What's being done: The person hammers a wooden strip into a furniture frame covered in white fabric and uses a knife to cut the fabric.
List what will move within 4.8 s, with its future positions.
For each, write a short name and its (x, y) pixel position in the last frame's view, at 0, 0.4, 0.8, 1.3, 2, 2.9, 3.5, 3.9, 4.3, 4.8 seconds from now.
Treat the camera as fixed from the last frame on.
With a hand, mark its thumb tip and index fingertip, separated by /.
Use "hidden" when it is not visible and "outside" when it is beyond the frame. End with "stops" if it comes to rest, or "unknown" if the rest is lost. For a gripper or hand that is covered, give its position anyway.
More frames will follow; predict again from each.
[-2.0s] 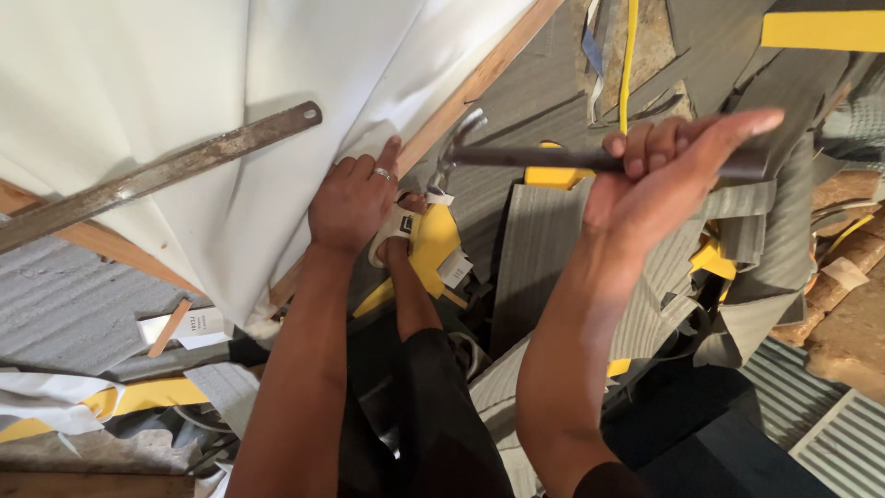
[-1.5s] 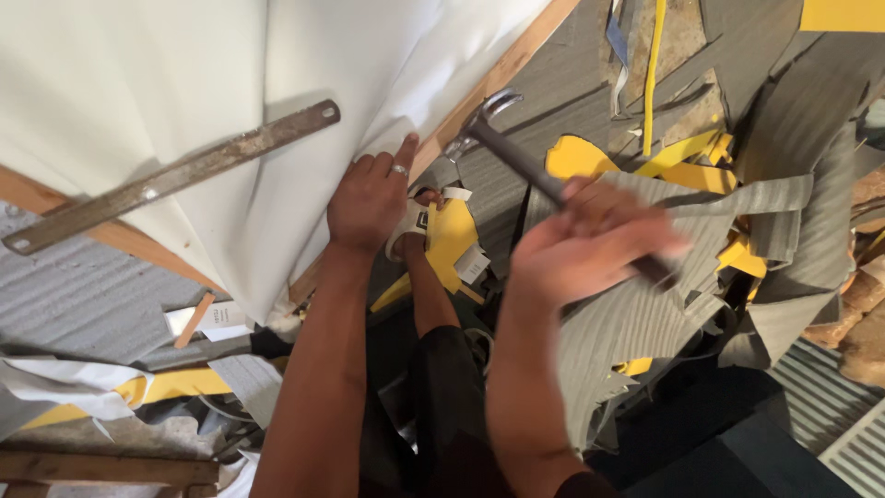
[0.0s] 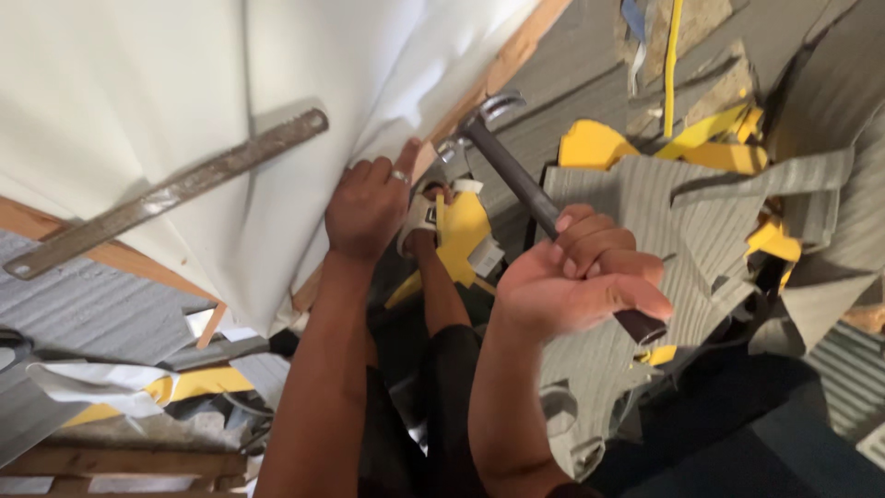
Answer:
claw hammer with dark handle: (532, 198) (544, 201) (475, 281) (497, 268) (546, 248) (819, 172) (606, 138) (637, 132) (711, 199) (571, 197)
left hand: (395, 173)/(411, 137) (399, 166)/(417, 129) (388, 168)/(408, 126) (390, 169)/(409, 132) (409, 158)/(413, 125) (438, 146)/(434, 101) (438, 141)/(434, 100) (439, 148)/(435, 104) (445, 148)/(433, 103) (463, 66)/(464, 71)
right hand: (662, 309)/(600, 274) (644, 306)/(586, 281) (481, 260)/(455, 271) (523, 293)/(512, 281) (552, 297)/(544, 268) (714, 176)/(685, 165) (640, 179)/(641, 181) (621, 169)/(605, 172) (582, 189)/(581, 193) (571, 203)/(564, 226)

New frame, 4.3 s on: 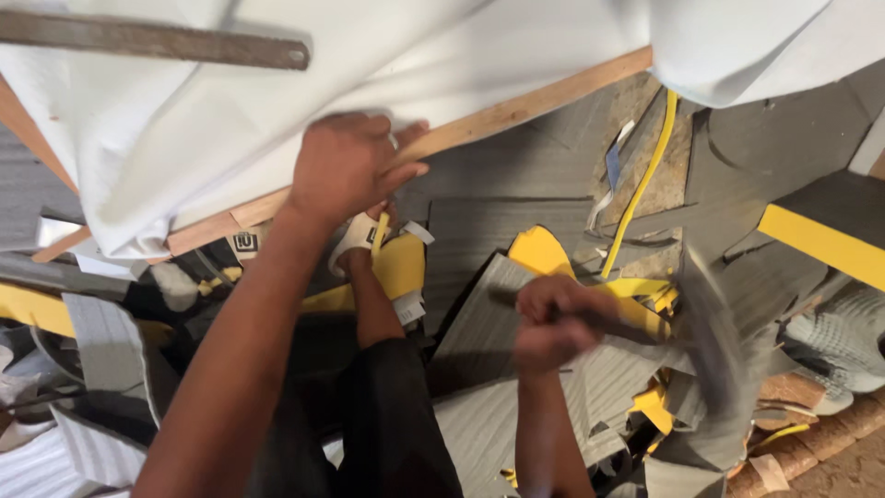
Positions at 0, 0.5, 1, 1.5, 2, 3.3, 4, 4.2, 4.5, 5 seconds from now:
claw hammer with dark handle: (629, 326) (509, 281) (517, 280) (533, 186) (547, 179) (606, 202) (622, 225) (554, 191) (565, 189) (658, 263)
left hand: (418, 169)/(427, 122) (469, 102)/(467, 108) (555, 91)/(527, 107) (505, 110)/(485, 117) (495, 98)/(509, 93) (536, 110)/(540, 109) (499, 98)/(491, 72) (469, 83)/(470, 81) (436, 116)/(440, 128) (327, 196)/(330, 185)
right hand: (524, 268)/(521, 273) (507, 285)/(493, 306) (519, 284)/(502, 305) (531, 213)/(534, 205) (544, 188)/(541, 193) (592, 238)/(583, 234) (581, 248)/(566, 247) (576, 230)/(553, 240) (574, 229)/(563, 227) (588, 241)/(568, 236)

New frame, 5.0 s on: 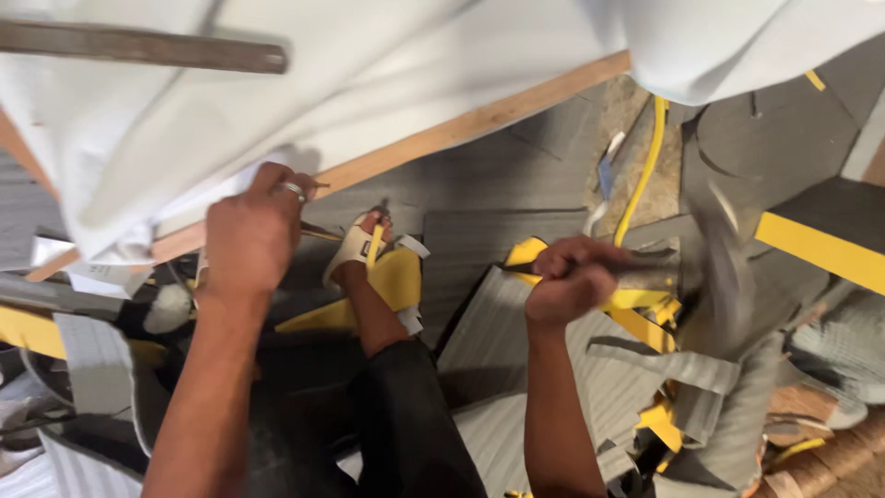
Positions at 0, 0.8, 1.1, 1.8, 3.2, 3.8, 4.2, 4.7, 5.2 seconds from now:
claw hammer with dark handle: (643, 263) (344, 314) (273, 325) (285, 301) (281, 304) outside (322, 446) (313, 318) (250, 353)
left hand: (305, 194)/(309, 184) (146, 244)/(158, 231) (168, 250)/(172, 239) (171, 248)/(170, 238) (139, 261)/(114, 275) (147, 258)/(137, 271) (140, 262)/(134, 264) (221, 371)/(226, 372) (247, 445)/(251, 447)
right hand: (572, 242)/(552, 237) (339, 339)/(343, 347) (256, 363)/(278, 345) (274, 348)/(295, 340) (296, 352)/(308, 352) (340, 426)/(335, 420) (293, 431)/(299, 398) (302, 356)/(311, 350) (252, 375)/(264, 359)

